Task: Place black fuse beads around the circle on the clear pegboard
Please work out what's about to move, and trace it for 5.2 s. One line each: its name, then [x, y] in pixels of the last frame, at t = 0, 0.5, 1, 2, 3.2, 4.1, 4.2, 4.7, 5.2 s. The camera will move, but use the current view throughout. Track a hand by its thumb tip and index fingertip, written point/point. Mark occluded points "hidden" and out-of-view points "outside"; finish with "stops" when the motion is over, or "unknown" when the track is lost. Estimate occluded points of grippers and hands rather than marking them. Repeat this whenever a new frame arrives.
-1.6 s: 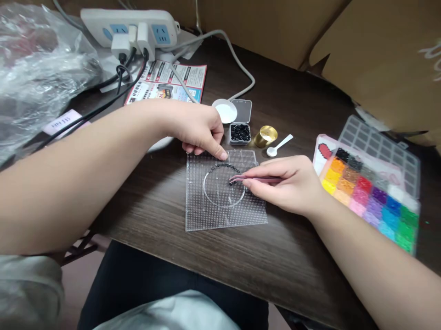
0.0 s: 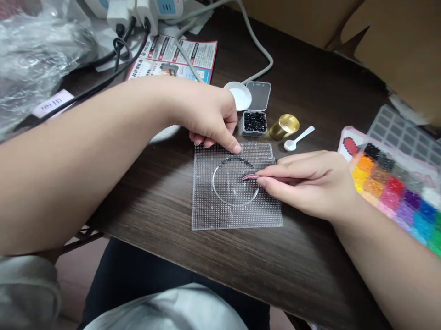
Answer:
pink tweezers: [266, 178] [267, 178] [266, 178] [271, 173] [259, 180] [259, 178] [258, 179] [259, 178] [271, 164]
clear square pegboard: [236, 183] [236, 184] [236, 184] [243, 190] [251, 190] [253, 190] [252, 190] [252, 189] [244, 190]
left hand: [235, 164]/[214, 146] [234, 163]/[214, 145] [235, 161]/[214, 146] [239, 160]/[220, 150] [248, 160]/[220, 156] [250, 161]/[219, 156] [249, 163]/[220, 156] [248, 162]/[220, 156] [242, 163]/[215, 151]
right hand: [255, 179]/[246, 181] [254, 180]/[246, 183] [254, 182]/[246, 185] [261, 170]/[250, 179] [252, 176]/[241, 186] [249, 175]/[239, 184] [249, 175]/[240, 183] [251, 176]/[240, 184] [252, 167]/[250, 166]

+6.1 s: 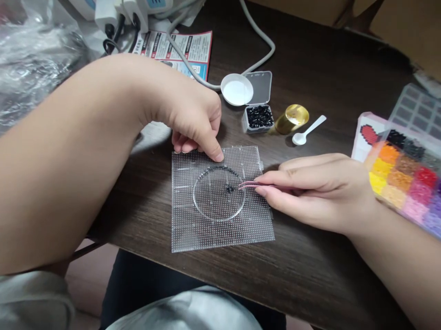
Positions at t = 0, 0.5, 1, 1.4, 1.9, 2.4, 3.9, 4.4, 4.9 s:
pink tweezers: [266, 185] [263, 186] [271, 174] [271, 174] [271, 174] [271, 175] [267, 181] [267, 182] [268, 177]
clear square pegboard: [220, 195] [220, 194] [220, 193] [220, 193] [221, 193] [221, 193] [229, 193] stops
left hand: [217, 162]/[192, 150] [220, 161]/[195, 151] [213, 156]/[193, 149] [219, 159]/[194, 149] [216, 158]/[193, 148] [219, 162]/[191, 148] [224, 158]/[203, 155] [223, 159]/[203, 155] [226, 160]/[204, 157]
right hand: [255, 188]/[242, 197] [251, 188]/[238, 199] [258, 174]/[247, 178] [256, 175]/[244, 179] [257, 175]/[247, 179] [258, 176]/[247, 180] [259, 183]/[248, 187] [256, 182]/[246, 189] [264, 174]/[249, 184]

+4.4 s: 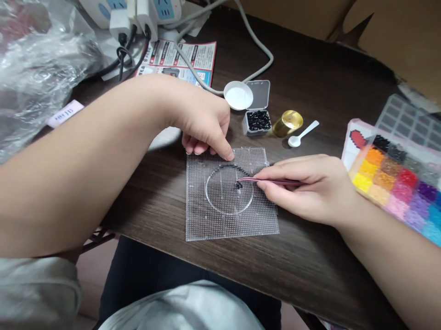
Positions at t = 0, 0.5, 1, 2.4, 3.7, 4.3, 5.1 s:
pink tweezers: [265, 181] [266, 176] [251, 194] [247, 202] [244, 187] stops
clear square pegboard: [230, 191] [231, 191] [235, 194] [237, 192] [240, 193] stops
left hand: [225, 159]/[207, 155] [228, 160]/[208, 156] [233, 163]/[209, 159] stops
right hand: [256, 181]/[246, 186] [262, 172]/[249, 182] [247, 189]/[234, 199] [246, 198]/[236, 210] [239, 183]/[233, 198] [239, 183]/[234, 197] [239, 183]/[230, 194]

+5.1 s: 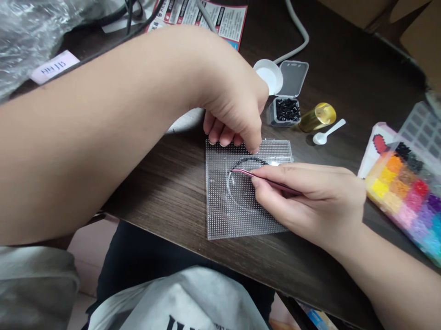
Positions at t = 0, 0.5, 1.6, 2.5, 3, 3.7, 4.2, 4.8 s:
pink tweezers: [262, 180] [267, 182] [262, 177] [276, 177] [292, 179] [287, 183] [308, 168] [304, 168]
left hand: [250, 153]/[229, 145] [248, 153]/[228, 145] [246, 154]/[231, 146] [245, 152]/[230, 144] [236, 149]/[224, 143] stops
right hand: [258, 176]/[247, 187] [263, 180]/[248, 189] [258, 176]/[255, 194] [268, 173]/[252, 173] [279, 180]/[269, 179] [277, 186]/[260, 194] [288, 173]/[284, 173] [283, 174]/[280, 169]

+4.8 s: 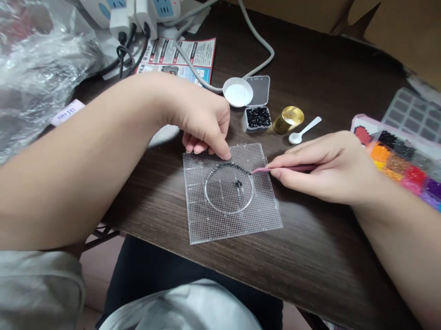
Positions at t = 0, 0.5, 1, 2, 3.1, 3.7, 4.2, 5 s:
left hand: [223, 158]/[206, 154] [224, 159]/[205, 154] [223, 158]/[206, 154] [222, 155]/[205, 153] [225, 158]/[205, 153] [246, 162]/[229, 150] [247, 172]/[222, 155] [247, 168]/[223, 150]

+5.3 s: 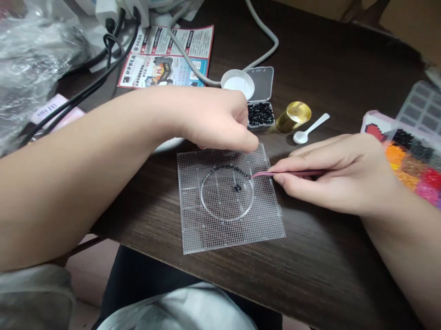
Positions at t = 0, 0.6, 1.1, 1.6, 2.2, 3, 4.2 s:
pink tweezers: [284, 173] [274, 185] [270, 183] [273, 183] [286, 178] [284, 177] [283, 172]
left hand: [244, 157]/[219, 143] [229, 157]/[214, 144] [230, 156]/[215, 145] [231, 159]/[215, 144] [230, 159]/[216, 145] [237, 153]/[220, 145] [231, 157]/[218, 148]
right hand: [270, 175]/[259, 176] [265, 185]/[249, 196] [261, 184]/[246, 193] [263, 185]/[251, 197] [271, 184]/[258, 185] [273, 179]/[262, 193] [272, 174]/[261, 181]

